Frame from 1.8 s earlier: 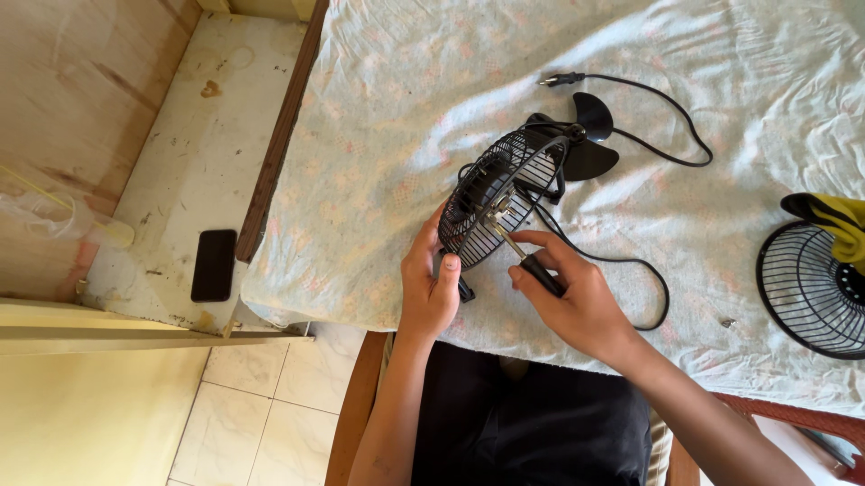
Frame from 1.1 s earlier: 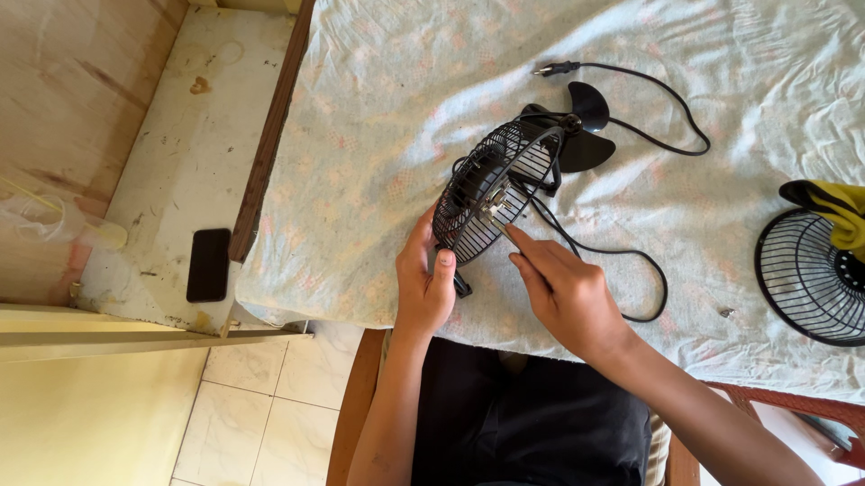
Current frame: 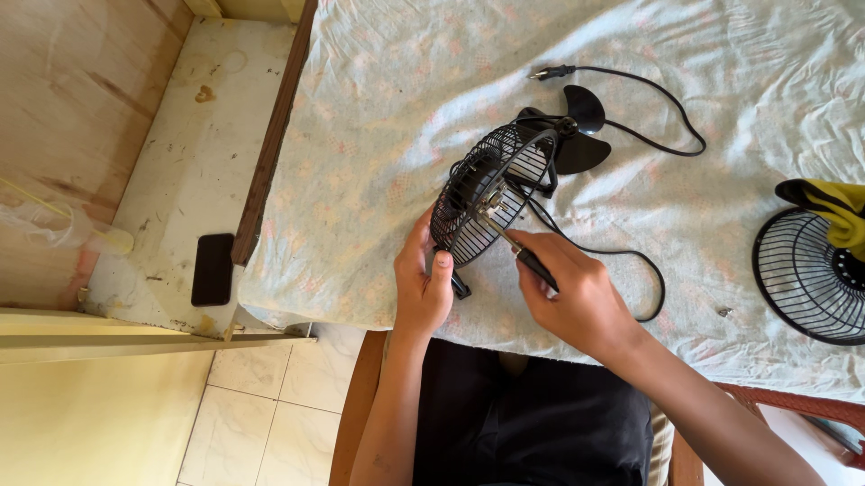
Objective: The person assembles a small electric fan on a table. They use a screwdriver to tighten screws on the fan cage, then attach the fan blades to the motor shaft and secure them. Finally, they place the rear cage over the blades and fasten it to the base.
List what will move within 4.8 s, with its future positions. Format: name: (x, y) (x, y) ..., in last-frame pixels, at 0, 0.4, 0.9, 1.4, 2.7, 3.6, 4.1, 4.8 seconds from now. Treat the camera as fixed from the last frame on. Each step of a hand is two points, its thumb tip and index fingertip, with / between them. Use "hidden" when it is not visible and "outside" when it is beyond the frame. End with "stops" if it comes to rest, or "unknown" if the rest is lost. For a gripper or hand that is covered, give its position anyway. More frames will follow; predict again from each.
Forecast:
black-handled screwdriver: (526, 257) (525, 250) (523, 258) (531, 251) (534, 245) (514, 226) (539, 249) (513, 227)
left hand: (444, 256)/(444, 200) (443, 255)/(442, 200) (454, 246)/(451, 207) (487, 249)/(451, 196) (477, 250)/(455, 207) stops
right hand: (522, 266)/(511, 228) (547, 269)/(508, 234) (527, 248)/(505, 226) (518, 264)/(518, 226) (534, 234)/(509, 237) (538, 244)/(517, 217) (534, 241)/(506, 229) (565, 244)/(523, 217)

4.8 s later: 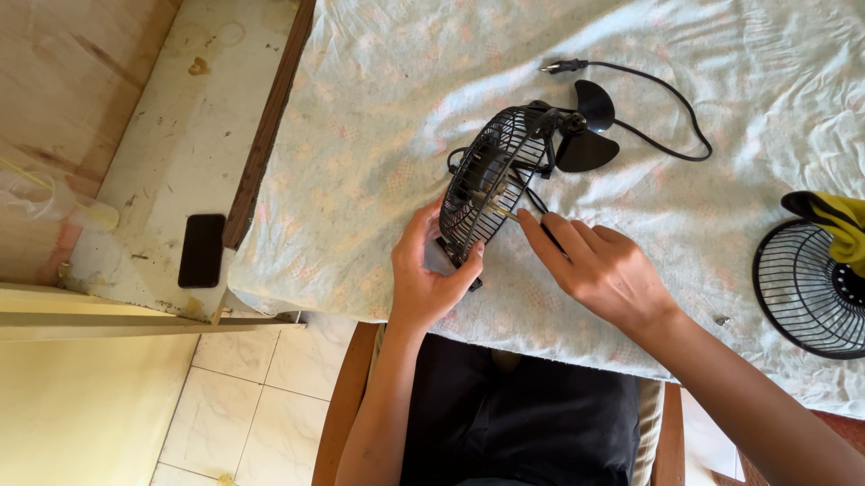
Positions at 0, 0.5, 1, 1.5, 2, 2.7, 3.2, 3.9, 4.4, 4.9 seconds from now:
black-handled screwdriver: (519, 220) (537, 238) (525, 233) (514, 221) (544, 238) (540, 257) (646, 322) outside outside outside
round black front fan grille: (818, 289) (818, 289) (818, 289) (818, 289) (818, 289) (818, 289) (818, 289) (818, 289) (837, 300) (828, 282)
yellow and black cloth: (831, 221) (831, 221) (831, 221) (831, 221) (831, 221) (831, 221) (831, 221) (831, 221) outside outside
left hand: (480, 244)/(454, 192) (480, 244)/(456, 193) (481, 245)/(459, 198) (481, 245)/(459, 196) (481, 246)/(461, 196) (486, 246)/(456, 191) (476, 278)/(445, 269) (761, 331)/(769, 304) outside (855, 341)/outside
right hand: (570, 240)/(530, 210) (523, 244)/(514, 216) (528, 246)/(510, 221) (571, 253)/(524, 217) (531, 248)/(522, 217) (542, 243)/(511, 239) (662, 309)/(633, 300) outside outside outside

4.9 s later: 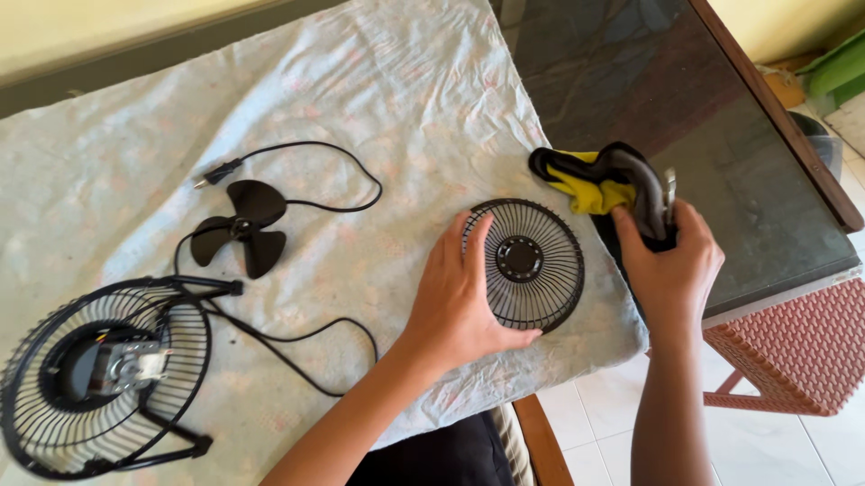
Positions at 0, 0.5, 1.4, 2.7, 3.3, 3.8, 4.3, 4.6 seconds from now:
black fan body with motor, rear cage and cord: (105, 374) (105, 374) (95, 383) (62, 389) (90, 380) (94, 377) (96, 372) (102, 369)
black-handled screwdriver: (670, 209) (491, 331) (244, 411) (142, 396) (147, 384) (138, 389) (126, 388) (135, 385)
round black front fan grille: (520, 263) (392, 307) (195, 413) (137, 402) (148, 385) (147, 383) (144, 378) (150, 375)
yellow and black cloth: (611, 186) (362, 268) stops
left hand: (534, 331)/(483, 212) (415, 399)/(296, 307) outside outside outside outside outside outside
right hand: (621, 210)/(652, 211) (458, 335)/(466, 283) (188, 484)/(215, 349) outside/(89, 341) outside/(92, 331) outside/(78, 339) outside/(69, 339) outside/(83, 334)

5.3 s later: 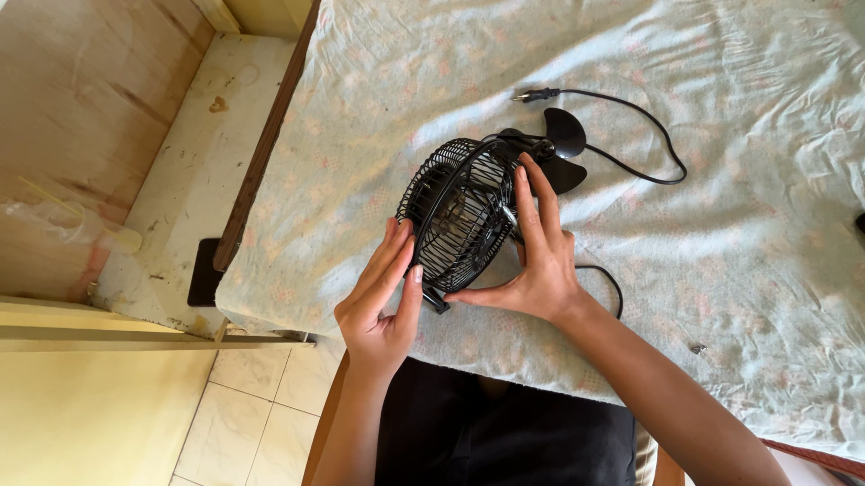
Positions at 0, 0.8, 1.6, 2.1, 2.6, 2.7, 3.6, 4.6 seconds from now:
black-handled screwdriver: (516, 229) (510, 226) (518, 231) (531, 234) (803, 323) (819, 360) (758, 379) (600, 168)
round black front fan grille: (473, 224) (467, 222) (474, 223) (473, 226) (487, 228) (492, 229) (492, 232) (482, 234)
left hand: (418, 267)/(411, 237) (412, 269)/(406, 237) (462, 295)/(430, 233) (459, 290)/(431, 234) (468, 283)/(440, 235) (475, 286)/(447, 234) (475, 287)/(448, 237) (467, 291)/(439, 240)
right hand: (449, 296)/(524, 163) (450, 297)/(517, 165) (456, 293)/(525, 162) (472, 297)/(532, 162) (740, 302)/(741, 278) (760, 342)/(767, 318) (720, 364)/(729, 351) (568, 150)/(564, 146)

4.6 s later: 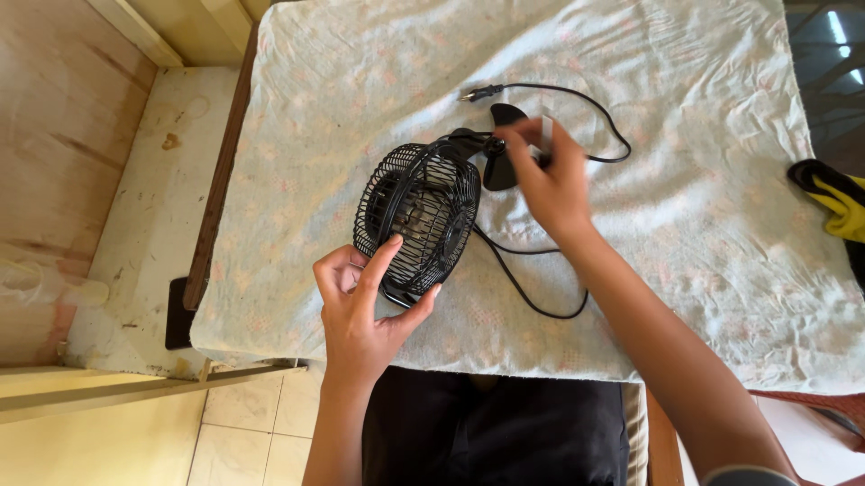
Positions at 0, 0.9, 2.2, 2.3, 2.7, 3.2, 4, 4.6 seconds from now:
black fan body with motor, rear cage and cord: (392, 209) (391, 196) (405, 179) (405, 176) (408, 176) (408, 176) (397, 175) (393, 175)
black-handled screwdriver: (545, 149) (500, 146) (523, 142) (520, 142) (522, 150) (518, 155) (492, 139) (492, 140)
round black front fan grille: (438, 227) (434, 212) (440, 197) stops
small metal screw: hidden hidden (467, 149) (461, 151) (452, 155) (450, 158) (433, 150) hidden
left hand: (433, 285)/(394, 239) (424, 245)/(369, 200) (434, 211)/(388, 165) (433, 209)/(387, 164) (435, 208)/(390, 163) (436, 210)/(392, 162) (433, 214)/(388, 166) (433, 215)/(390, 169)
right hand: (512, 135)/(509, 132) (470, 129)/(471, 132) (478, 142)/(477, 135) (477, 148)/(475, 139) (469, 161)/(465, 151) (465, 161)/(462, 155) (445, 154)/(437, 149) (444, 154)/(437, 145)

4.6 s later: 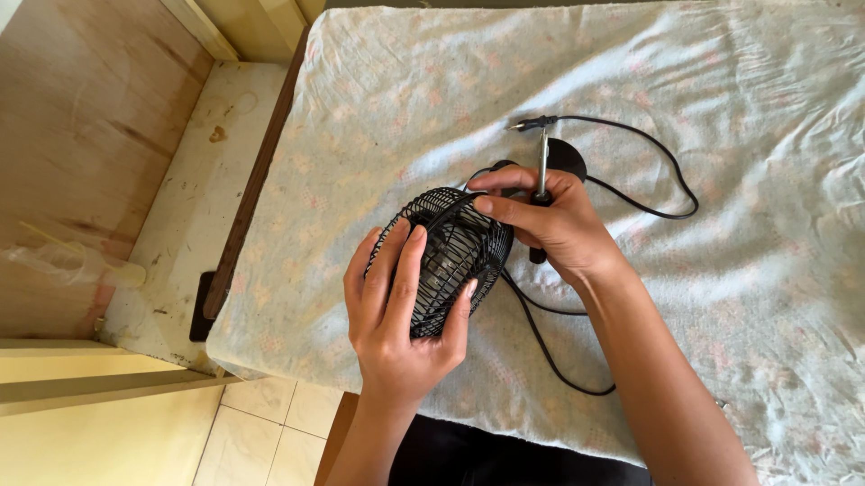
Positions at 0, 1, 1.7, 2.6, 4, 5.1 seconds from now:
black fan body with motor, rear cage and cord: (422, 236) (410, 236) stops
black-handled screwdriver: (541, 196) (526, 171) (534, 183) (553, 220) (541, 240) (508, 228)
round black front fan grille: (468, 263) (459, 266) (452, 270) (454, 269) stops
right hand: (484, 207)/(477, 195) (477, 202)/(467, 187) (480, 206)/(465, 193) (554, 243)/(529, 201) (532, 256)/(506, 210) (529, 255)/(499, 212)

